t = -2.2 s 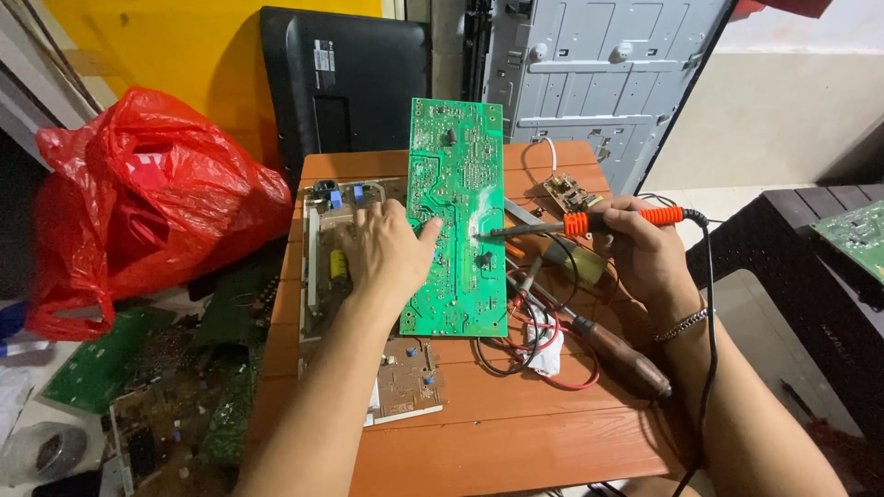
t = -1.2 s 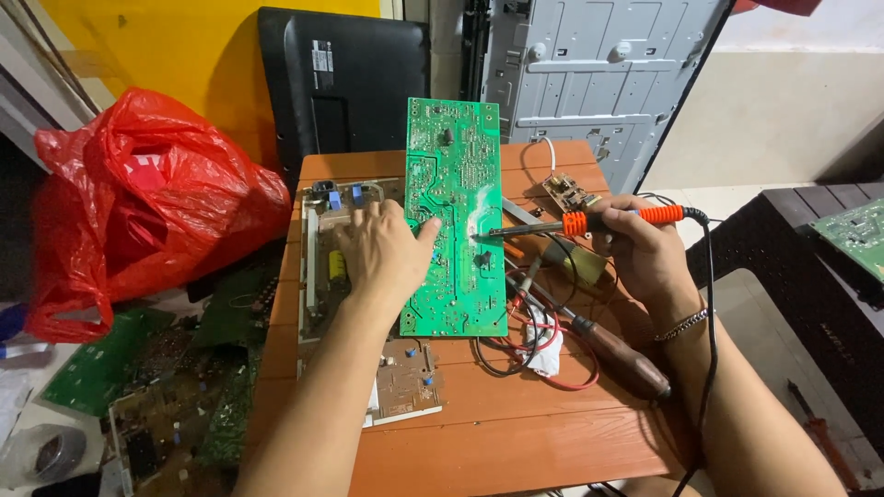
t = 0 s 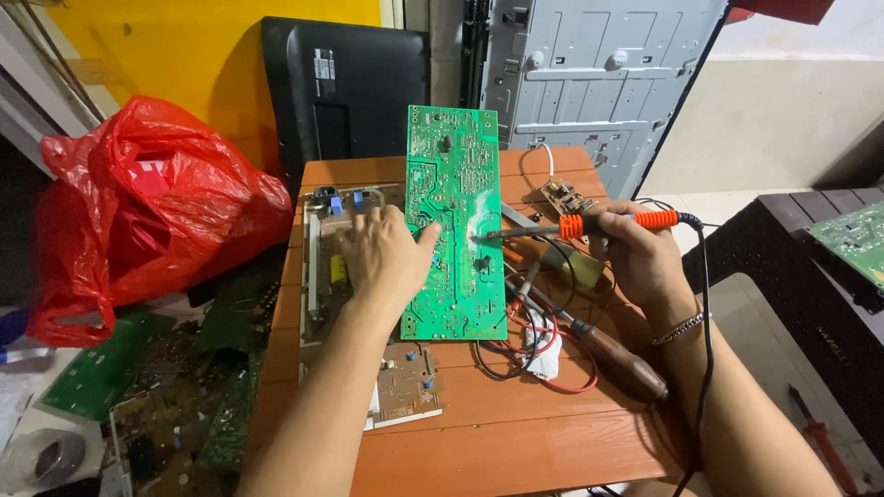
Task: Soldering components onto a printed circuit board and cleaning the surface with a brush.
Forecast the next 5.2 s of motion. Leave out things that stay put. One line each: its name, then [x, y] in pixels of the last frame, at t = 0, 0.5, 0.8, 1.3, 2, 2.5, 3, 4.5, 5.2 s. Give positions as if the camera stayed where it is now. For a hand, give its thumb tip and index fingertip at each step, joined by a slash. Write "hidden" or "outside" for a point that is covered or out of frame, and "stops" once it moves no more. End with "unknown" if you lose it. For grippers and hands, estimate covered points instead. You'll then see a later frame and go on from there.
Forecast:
orange-handled soldering iron: [588, 225] [621, 195] [605, 207] [589, 228] stops
right hand: [605, 220]/[591, 210] [674, 185]/[632, 183] [657, 190]/[620, 191] [606, 232]/[592, 216] [605, 228]/[592, 217] [604, 231]/[591, 217] [604, 232]/[590, 220] [599, 227]/[589, 216] [599, 227]/[587, 220]

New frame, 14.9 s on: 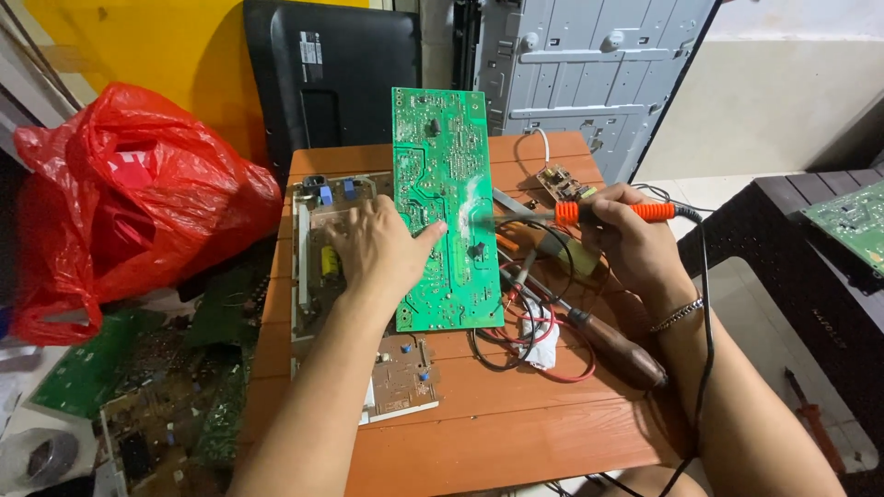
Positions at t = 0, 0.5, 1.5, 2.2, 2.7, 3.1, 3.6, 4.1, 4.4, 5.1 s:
orange-handled soldering iron: [583, 213] [585, 215] [585, 210] [584, 207] [586, 213] [584, 211] [585, 209] [599, 195] [437, 277] outside
long green circuit board: [443, 208] [446, 207] [446, 206] [447, 204] [448, 206] [447, 206] [448, 206] [439, 255] [421, 220] [421, 220]
left hand: [443, 219]/[383, 201] [442, 219]/[383, 201] [443, 219]/[380, 198] [443, 219]/[382, 197] [447, 219]/[385, 198] [448, 220]/[382, 197] [448, 219]/[384, 199] [448, 226]/[418, 222] [465, 334]/[479, 342] [51, 492]/[72, 481]
right hand: [598, 209]/[587, 208] [601, 211]/[591, 210] [598, 208]/[588, 206] [597, 205]/[586, 202] [600, 210]/[590, 211] [597, 209]/[588, 209] [602, 208]/[592, 209] [600, 196]/[608, 175] [437, 307]/[413, 256] outside

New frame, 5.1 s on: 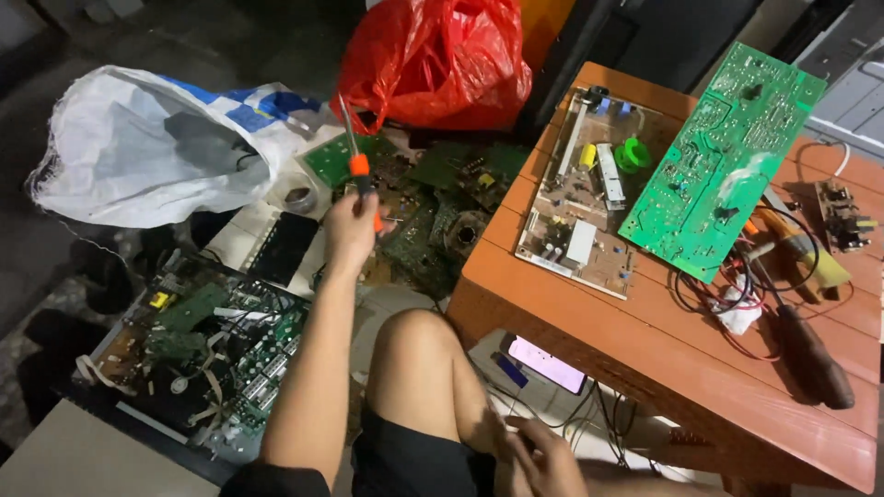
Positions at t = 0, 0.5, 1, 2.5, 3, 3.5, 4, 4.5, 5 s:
orange-handled soldering iron: [363, 177] [364, 259] [368, 263] [414, 250] stops
long green circuit board: [724, 163] [724, 163] [724, 163] [755, 162] [763, 161] stops
flat metal blade: [776, 202] [776, 202] hidden [834, 172] [800, 175] [795, 181] [800, 176] [828, 157] [881, 158]
left hand: [373, 201]/[379, 203] [377, 271]/[366, 284] [373, 271]/[369, 255] [740, 138]/[707, 124] [743, 150]/[708, 132] stops
right hand: [511, 440]/[507, 428] [542, 460]/[539, 449] [553, 465]/[547, 443] [857, 192]/[845, 180] [813, 191]/[809, 186] [796, 190]/[794, 188] [800, 180]/[793, 184] [829, 165]/[818, 172] [861, 172]/[871, 169]

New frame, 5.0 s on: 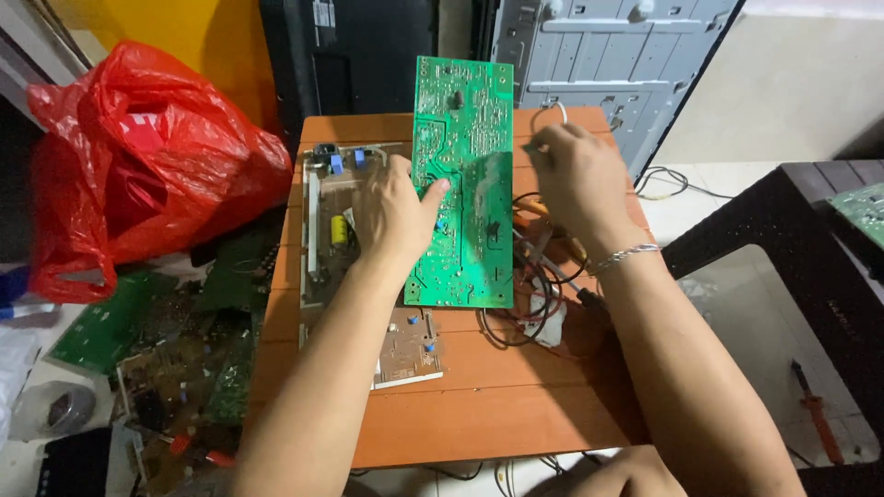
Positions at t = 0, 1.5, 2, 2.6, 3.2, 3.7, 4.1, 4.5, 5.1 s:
orange-handled brush: hidden [602, 92] [517, 171] [479, 200] [507, 173] [496, 183] [521, 167] [524, 145] [537, 119]
flat metal blade: [532, 148] [549, 195] hidden hidden hidden hidden hidden hidden hidden
left hand: [438, 179]/[409, 171] [444, 179]/[411, 171] [441, 175]/[408, 172] [419, 175]/[409, 175] [419, 176]/[410, 177] [416, 175]/[411, 176] [419, 174]/[412, 176] [419, 172]/[412, 177] [452, 184]/[409, 172]
right hand: [535, 154]/[539, 148] [575, 101]/[551, 104] [489, 178]/[494, 180] [467, 210]/[459, 209] [512, 180]/[521, 186] [492, 196]/[484, 190] [505, 153]/[489, 136] [511, 149]/[506, 135] [510, 121]/[503, 124]

